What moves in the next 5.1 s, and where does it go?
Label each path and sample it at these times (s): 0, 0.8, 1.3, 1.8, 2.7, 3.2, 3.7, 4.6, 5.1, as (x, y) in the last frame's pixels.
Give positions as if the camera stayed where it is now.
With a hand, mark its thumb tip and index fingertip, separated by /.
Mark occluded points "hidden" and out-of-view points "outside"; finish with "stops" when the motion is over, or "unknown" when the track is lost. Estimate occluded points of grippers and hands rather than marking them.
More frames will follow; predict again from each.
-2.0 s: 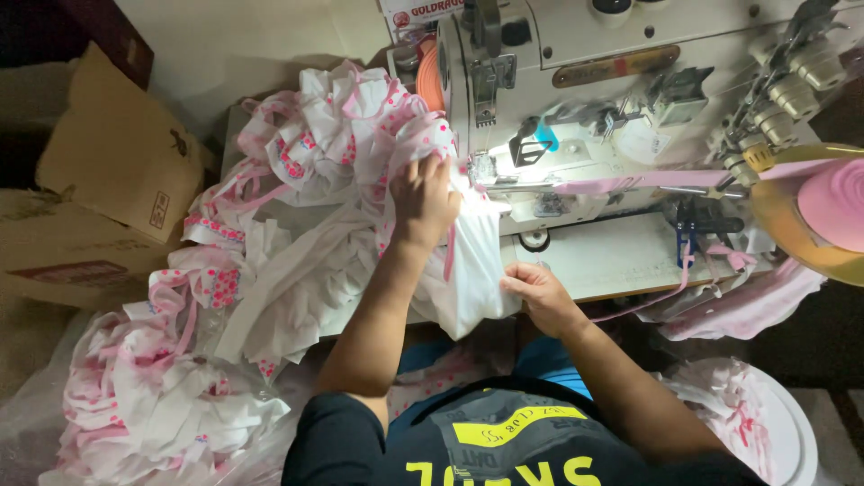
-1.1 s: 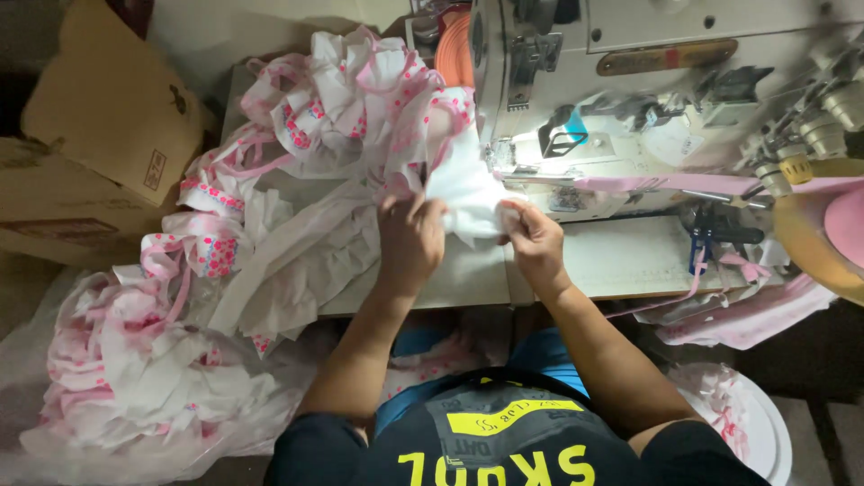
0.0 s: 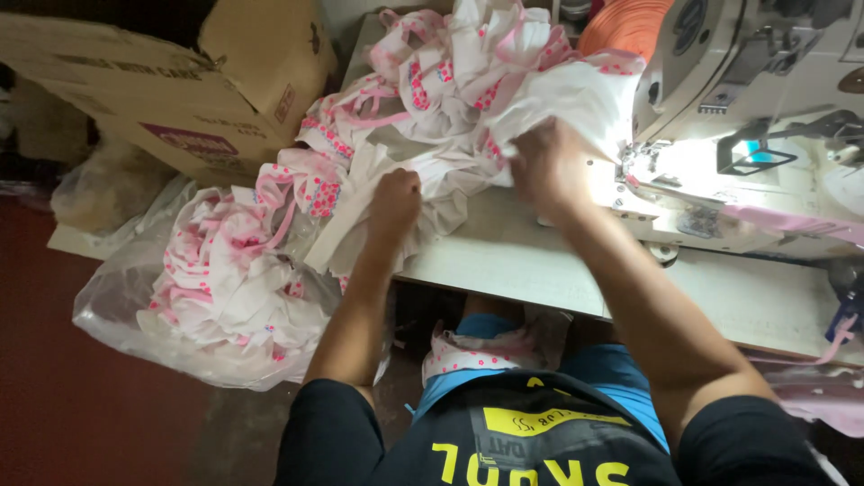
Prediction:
white garment with pink flowers: (412, 196) (417, 199) (397, 221) (397, 216) (527, 270) (521, 260) (518, 251) (572, 168) (558, 190)
left hand: (413, 189)/(414, 193) (401, 161)/(401, 153) (333, 134)/(334, 123) (311, 114)/(319, 120) (607, 157)/(621, 135) (611, 202)/(615, 191) (620, 205)/(625, 178) (580, 156)/(580, 143) (574, 292)/(589, 282)
right hand: (509, 157)/(512, 139) (435, 164)/(456, 121) (518, 114)/(513, 121) (449, 161)/(431, 91) (585, 280)/(593, 276) (614, 274)/(614, 278) (635, 279)/(631, 283) (624, 231)/(624, 235) (636, 309)/(614, 292)

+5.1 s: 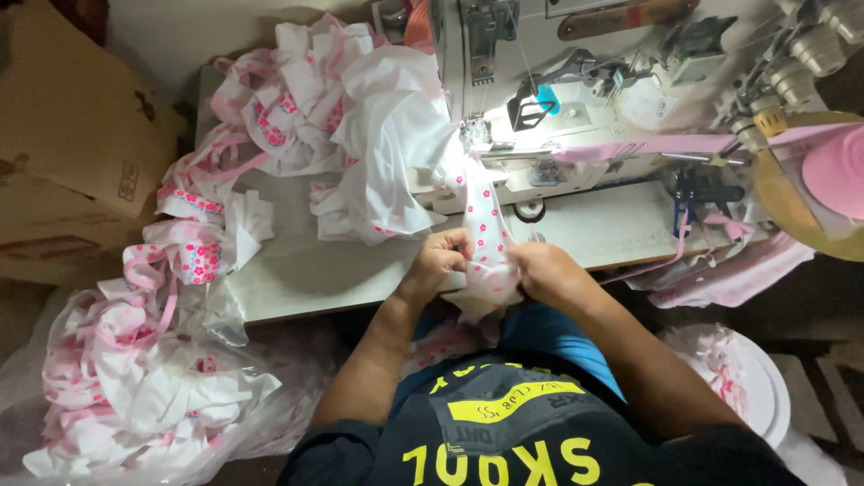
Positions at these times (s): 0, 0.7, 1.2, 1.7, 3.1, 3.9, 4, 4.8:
white garment with pink flowers: (432, 182) (429, 188) (428, 181) (422, 164) (419, 185) (378, 242) (385, 234) (438, 229)
left hand: (465, 271)/(474, 257) (445, 282)/(458, 273) (429, 163)/(424, 161) (447, 189)/(444, 167) (469, 234)/(470, 199) (443, 271)/(455, 249) (443, 248)/(456, 233) (464, 175)/(454, 142)
right hand: (523, 267)/(500, 258) (491, 223)/(488, 232) (484, 213)/(482, 222) (491, 234)/(486, 233) (499, 247)/(490, 261) (431, 280)/(426, 253) (436, 297)/(432, 263) (505, 229)/(497, 228)

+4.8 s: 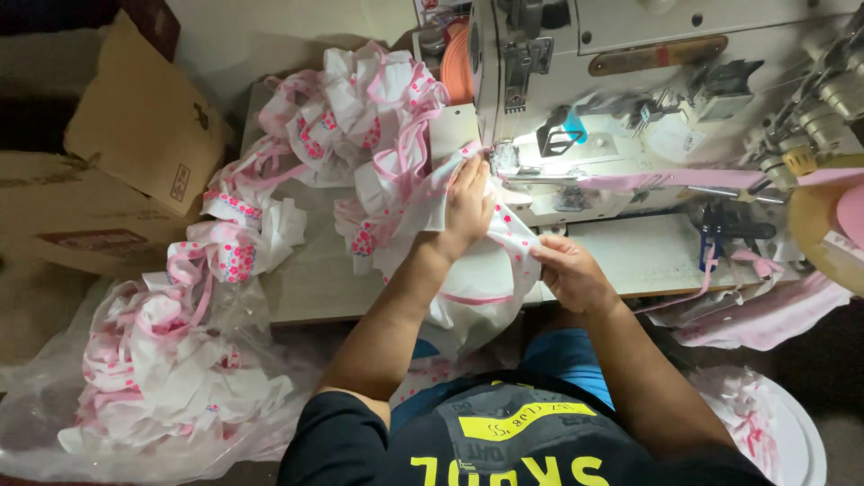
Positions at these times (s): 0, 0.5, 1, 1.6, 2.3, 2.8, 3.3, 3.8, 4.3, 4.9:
white garment with pink flowers: (466, 243) (461, 215) (469, 211) (454, 202) (450, 216) (445, 206) (436, 175) (441, 177) (417, 127) (417, 117)
white garment with pink flowers: (356, 229) (356, 229) (356, 229) (356, 229) (356, 229) (356, 229) (356, 229) (386, 276) (322, 272) (328, 271)
left hand: (495, 193)/(487, 161) (480, 269)/(486, 264) (504, 251)/(503, 207) (459, 163)/(460, 129) (431, 282)/(425, 270) (426, 184)/(430, 183) (443, 190)/(446, 190) (366, 259)/(364, 251) (299, 298)/(292, 287) (281, 263)/(262, 246)
right hand: (532, 247)/(524, 246) (537, 258)/(532, 260) (542, 264)/(541, 267) (512, 263)/(506, 264) (519, 263)/(527, 246) (515, 226)/(513, 207) (490, 229)/(484, 211) (458, 268)/(468, 253) (344, 171)/(338, 134) (405, 253)/(411, 248)

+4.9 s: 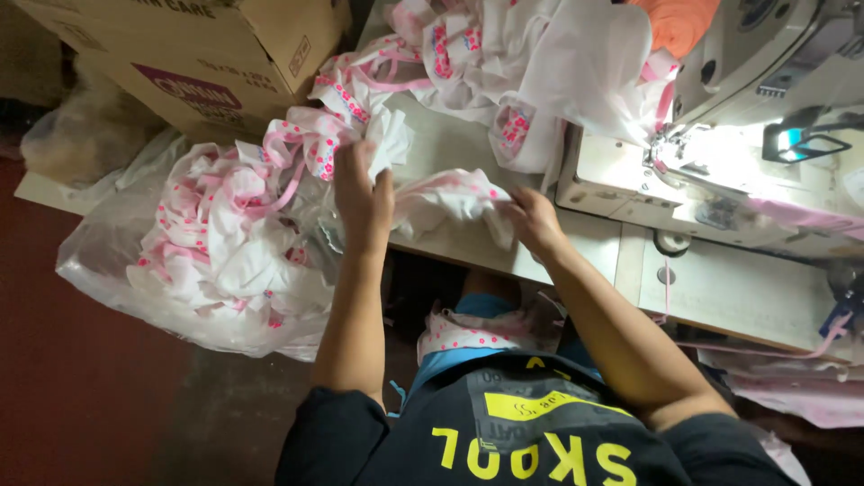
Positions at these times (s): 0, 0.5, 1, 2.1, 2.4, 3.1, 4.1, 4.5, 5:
white garment with pink flowers: (452, 203) (541, 254) (606, 252) (581, 281) (585, 240) (618, 238) (623, 191) (613, 198) (616, 208)
left hand: (387, 177)/(377, 154) (403, 181)/(408, 167) (418, 208)/(410, 172) (487, 149)/(491, 146) (567, 172)/(575, 173) (646, 186)/(658, 156) (601, 129)/(610, 110) (563, 267)/(574, 270) (569, 287)/(580, 278)
right hand: (497, 209)/(502, 206) (661, 270)/(654, 252) (631, 258)/(636, 242) (524, 273)/(528, 275) (577, 267)/(581, 262) (635, 275)/(628, 274) (619, 228)/(613, 231) (612, 264)/(612, 246) (659, 223)/(656, 220)

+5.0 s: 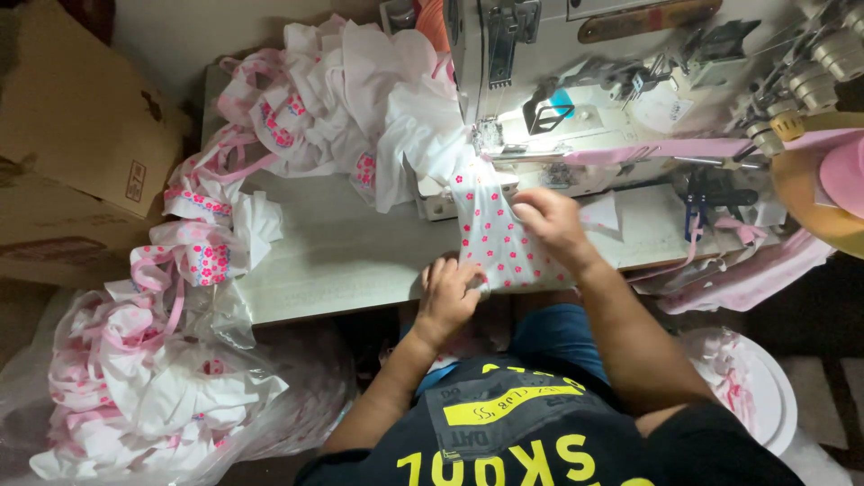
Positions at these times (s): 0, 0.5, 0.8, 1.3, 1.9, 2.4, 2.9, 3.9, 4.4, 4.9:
white garment with pink flowers: (479, 209) (450, 209) (444, 172) (429, 147) (418, 100) (442, 242) (397, 248) (435, 228) (440, 208) (444, 209)
left hand: (475, 292)/(482, 280) (442, 201)/(431, 184) (446, 133)/(446, 111) (464, 181)/(462, 156) (416, 107)/(418, 101) (452, 225)/(460, 198) (426, 252)/(405, 241) (460, 198)/(460, 176) (455, 208)/(464, 207) (474, 253)/(469, 235)
right hand: (523, 206)/(521, 204) (503, 232)/(498, 241) (495, 216)/(490, 222) (489, 219)/(494, 191) (489, 204)/(481, 181) (492, 261)/(483, 248) (405, 265)/(392, 235) (506, 258)/(497, 259) (523, 227)/(517, 232) (523, 229)/(520, 233)

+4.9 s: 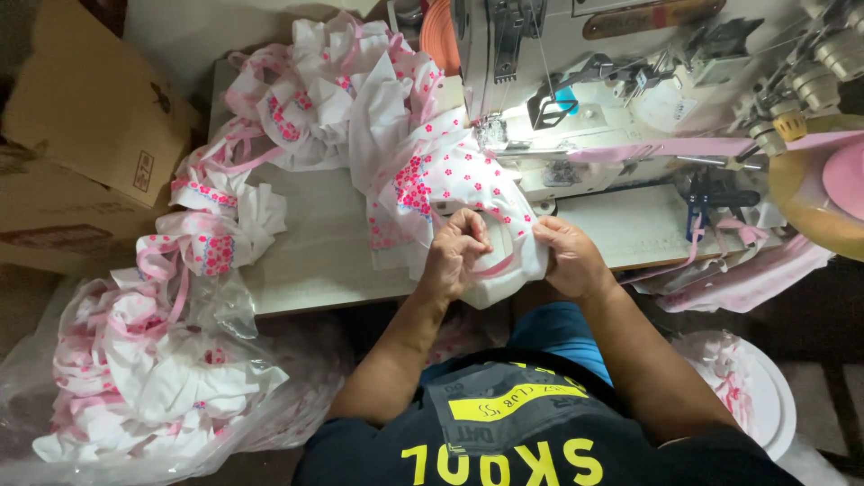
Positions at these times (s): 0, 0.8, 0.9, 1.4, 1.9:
white garment with pink flowers: (452, 203) (459, 206) (461, 202) (444, 175) (435, 186)
left hand: (481, 247)/(477, 230) (487, 232)/(491, 195) (480, 209)/(481, 178) (449, 156)/(451, 123) (441, 261)/(437, 256)
right hand: (531, 225)/(528, 229) (526, 247)/(519, 242) (527, 258)/(517, 254) (496, 225)/(489, 221) (507, 221)/(509, 222)

